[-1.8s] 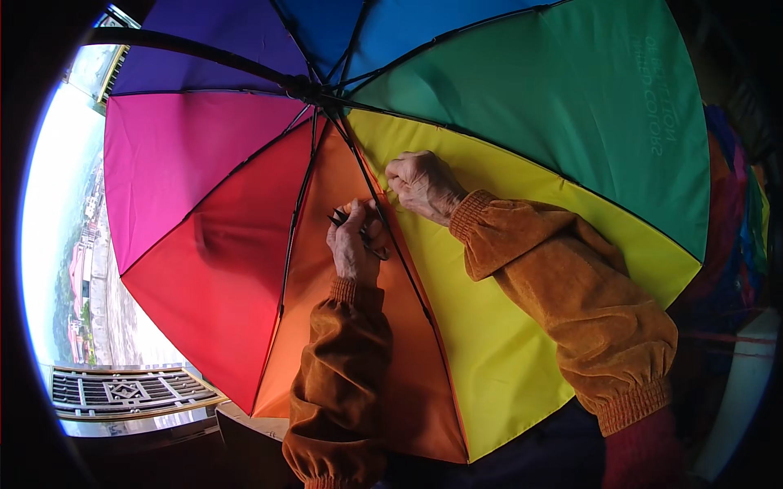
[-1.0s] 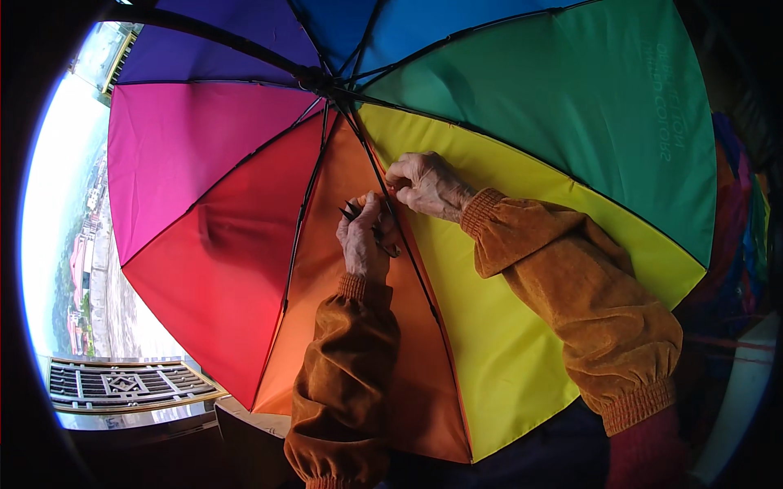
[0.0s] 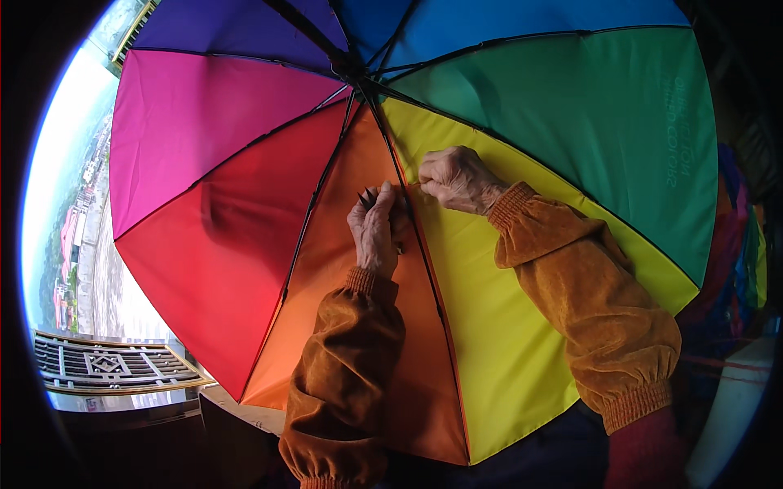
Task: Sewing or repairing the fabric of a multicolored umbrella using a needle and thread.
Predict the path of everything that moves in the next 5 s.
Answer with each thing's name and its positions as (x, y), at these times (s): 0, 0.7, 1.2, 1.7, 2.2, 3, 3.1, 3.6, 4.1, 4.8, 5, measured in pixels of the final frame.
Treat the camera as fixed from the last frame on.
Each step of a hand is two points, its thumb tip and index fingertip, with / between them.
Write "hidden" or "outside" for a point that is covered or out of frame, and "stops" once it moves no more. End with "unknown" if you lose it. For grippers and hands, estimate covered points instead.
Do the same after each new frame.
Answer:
small black thread snips: (378, 213) (377, 213) (386, 205) (347, 208) (363, 200) (373, 195) (369, 194) (369, 200) (391, 196) (372, 206) (369, 205)
needle with orange thread: (417, 181) (416, 183) (408, 180) (497, 150) (384, 175) (407, 116) (410, 161) (407, 176) (402, 178) (440, 51) (407, 122)
left hand: (392, 185)/(395, 200) (389, 190)/(403, 191) (394, 183)/(400, 191) (353, 186)/(353, 197) (376, 175)/(378, 188) (387, 176)/(386, 189) (387, 177)/(384, 191) (389, 180)/(389, 192) (404, 186)/(408, 193) (375, 176)/(374, 185) (379, 177)/(379, 184)
right hand: (427, 183)/(431, 182) (433, 188)/(434, 190) (423, 188)/(424, 187) (501, 181)/(508, 180) (396, 177)/(390, 174) (417, 116)/(411, 118) (420, 163)/(419, 166) (429, 183)/(424, 180) (410, 177)/(406, 174) (439, 54)/(441, 67) (419, 126)/(415, 126)

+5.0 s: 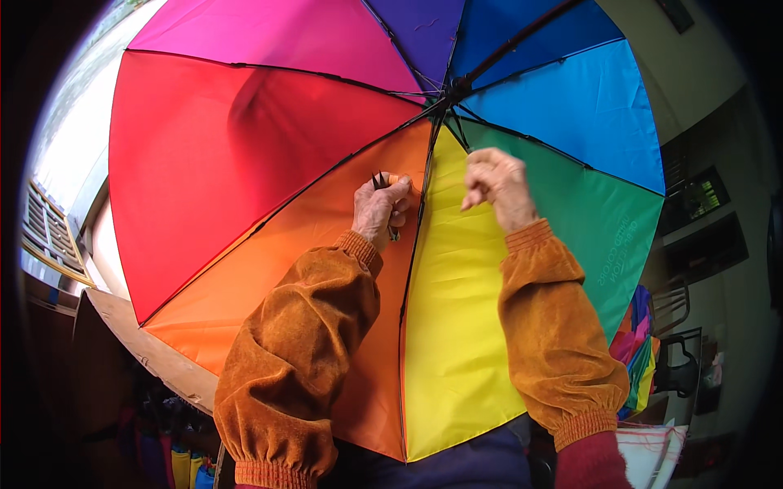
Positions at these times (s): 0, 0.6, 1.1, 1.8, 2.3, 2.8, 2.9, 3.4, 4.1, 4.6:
small black thread snips: (384, 196) (390, 189) (387, 188) (385, 199) (401, 192) (397, 195) (402, 194) (398, 190) (395, 195) (393, 196)
needle with orange thread: (469, 156) (422, 189) (422, 189) (449, 189) (514, 145) (536, 72) (542, 60) (444, 182) (425, 194) (436, 153)
left hand: (408, 179)/(405, 185) (416, 185)/(414, 189) (415, 185)/(412, 189) (402, 176)/(400, 178) (418, 189)/(413, 199) (406, 193)/(401, 194) (419, 191)/(415, 193) (418, 191)/(416, 197) (421, 195)/(414, 204) (420, 195)/(416, 204)
right hand: (476, 165)/(471, 162) (427, 194)/(431, 203) (429, 193)/(431, 200) (458, 189)/(457, 198) (516, 145)/(512, 153) (535, 79)/(527, 94) (544, 69)/(536, 82) (452, 180)/(450, 184) (438, 201)/(435, 196) (441, 155)/(439, 160)

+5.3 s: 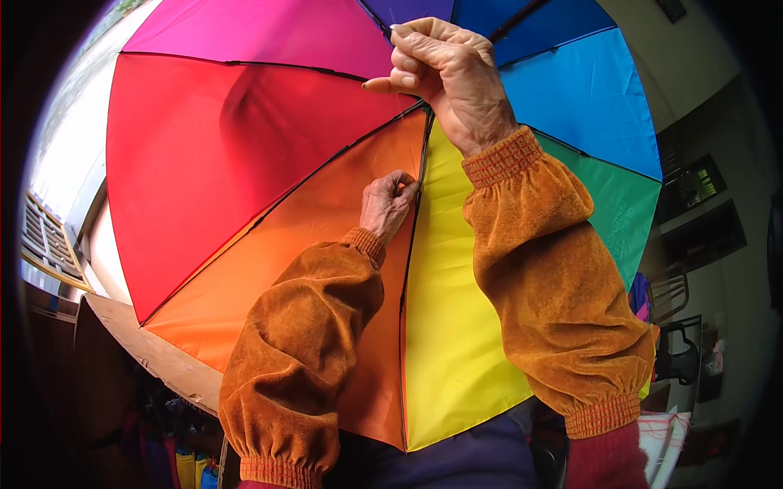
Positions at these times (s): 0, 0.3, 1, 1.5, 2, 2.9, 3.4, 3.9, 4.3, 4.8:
rainbow umbrella: (433, 103) (435, 100) (449, 98) (436, 109) (458, 113) (421, 74) (419, 78) stops
small black thread snips: (398, 191) (399, 193) (403, 184) (390, 290) (398, 308) (370, 271) (372, 269) (377, 283) (377, 282) (373, 274)
needle with orange thread: (393, 23) (363, 39) (499, 140) (546, 191) (612, 214) (405, 272) (399, 263) stops
left hand: (414, 185)/(412, 191) (408, 186)/(408, 185) (408, 181)/(405, 181) (403, 299)/(390, 294) (415, 307)/(414, 312) (385, 264)/(387, 265) (392, 255)/(396, 262) (381, 259)/(382, 266) (387, 258)/(388, 265) (396, 264)/(396, 269)
right hand: (403, 29)/(399, 43) (368, 39)/(364, 51) outside/(412, 16) (548, 197)/(541, 204) (611, 220)/(604, 221) (416, 272)/(418, 275) (410, 264)/(403, 262) (405, 247)/(410, 265) (406, 248)/(412, 264) (412, 270)/(412, 271)

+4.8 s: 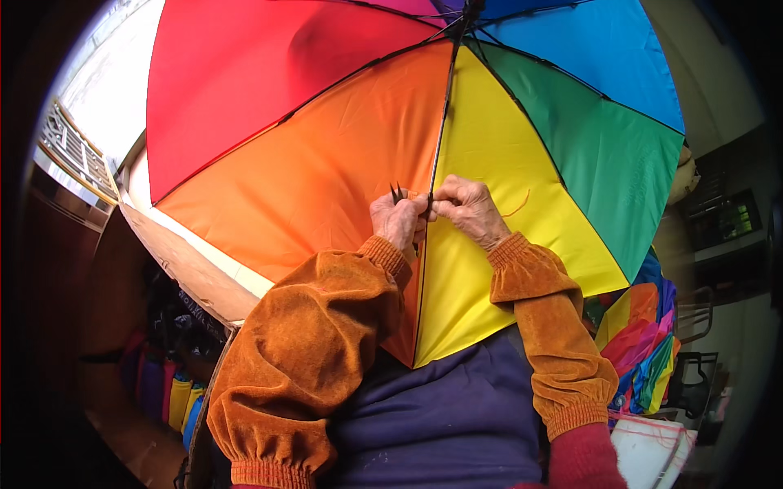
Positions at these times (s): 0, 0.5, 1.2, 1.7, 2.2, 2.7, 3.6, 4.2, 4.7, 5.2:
small black thread snips: (401, 205) (400, 204) (400, 210) (403, 209) (403, 208) (406, 206) (398, 199) (384, 212) (392, 205) (401, 203)
needle with orange thread: (432, 200) (596, 180) (440, 215) (438, 211) (433, 190) (433, 188) (566, 152) (423, 207) (428, 195) (461, 143)
left hand: (424, 199)/(425, 203) (422, 202)/(423, 208) (417, 203)/(421, 208) (420, 201)/(424, 205) (415, 191)/(415, 199) (424, 194)/(422, 201) (426, 204)/(422, 204) (407, 197)/(410, 203) (413, 191)/(412, 197) (425, 204)/(417, 197)
right hand: (440, 207)/(440, 210) (590, 187)/(582, 185) (451, 212)/(449, 217) (446, 209)/(441, 212) (439, 182)/(438, 196) (439, 183)/(443, 205) (560, 171)/(556, 170) (434, 214)/(435, 216) (433, 206)/(428, 201) (461, 147)/(458, 157)

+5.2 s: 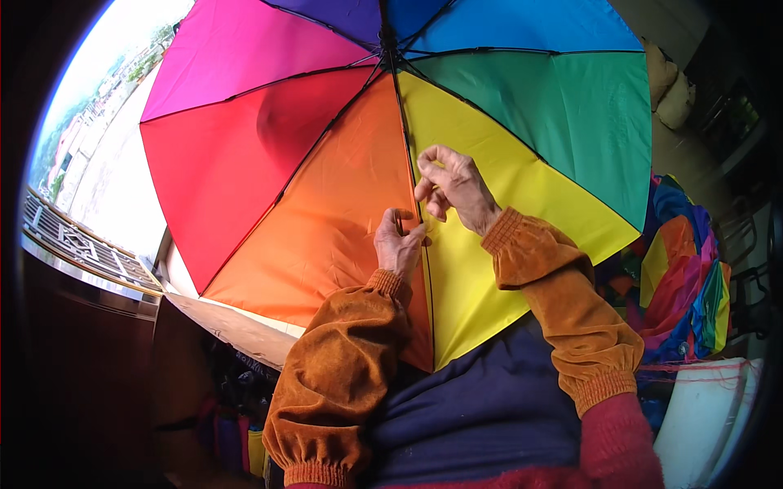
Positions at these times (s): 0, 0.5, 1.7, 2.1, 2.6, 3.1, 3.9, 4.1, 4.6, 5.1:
small black thread snips: (400, 227) (384, 216) (394, 221) (391, 224) (418, 227) (408, 222) (382, 219) (385, 218) (390, 224) (392, 230)
needle with orange thread: (420, 161) (415, 194) (412, 198) (443, 167) (436, 182) (455, 128) (405, 220) (435, 181) (400, 144) (400, 144)
left hand: (421, 221)/(412, 217) (400, 209)/(396, 217) (402, 216)/(398, 223) (403, 229)/(396, 231) (407, 237)/(401, 231) (420, 220)/(416, 221) (393, 216)/(394, 222) (395, 211)/(398, 215) (398, 229)/(397, 229) (403, 234)/(401, 235)
right hand: (421, 164)/(422, 174) (420, 193)/(427, 197) (418, 192)/(418, 200) (446, 169)/(448, 176) (424, 178)/(429, 188) (461, 126)/(456, 127) (413, 221)/(419, 218) (429, 186)/(436, 191) (401, 142)/(399, 150) (401, 143)/(400, 152)

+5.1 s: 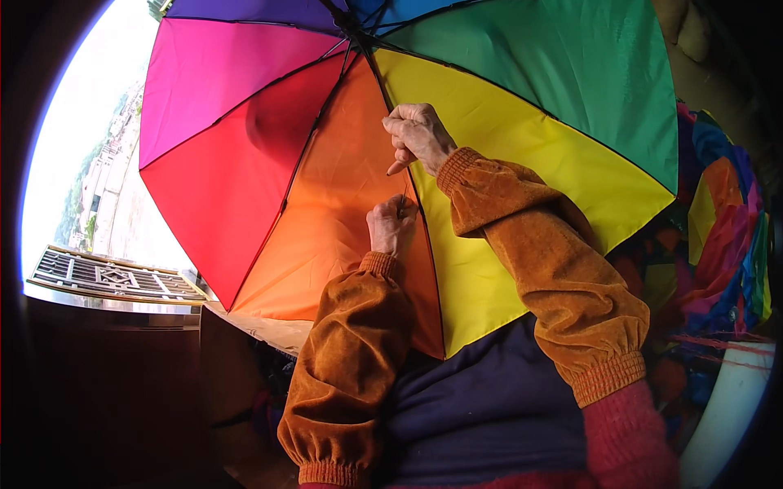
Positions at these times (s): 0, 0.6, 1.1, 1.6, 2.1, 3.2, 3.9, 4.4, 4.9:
rainbow umbrella: (363, 42) (364, 41) (355, 42) (350, 44) (338, 49) (394, 35) (384, 26) (385, 31) (384, 35)
small black thread snips: (401, 208) (407, 215) (407, 219) (405, 217) (400, 216) (441, 211) (427, 200) (407, 202) (414, 206)
needle with orange thread: (384, 120) (361, 93) (314, 131) (316, 126) (284, 121) (546, 100) (456, 182) (449, 205) (447, 204)
left hand: (414, 211)/(412, 212) (415, 212)/(411, 218) (412, 219)/(409, 219) (411, 213)/(408, 211) (404, 208)/(401, 205) (448, 209)/(439, 213) (444, 206)/(439, 204) (424, 199)/(424, 200) (436, 196)/(437, 200)
right hand: (385, 118)/(386, 128) (358, 93)/(355, 97) (322, 131)/(304, 140) (323, 125)/(306, 137) (301, 112)/(281, 128) (552, 99)/(557, 99) (460, 187)/(466, 187) (459, 202)/(465, 204) (450, 196)/(453, 200)

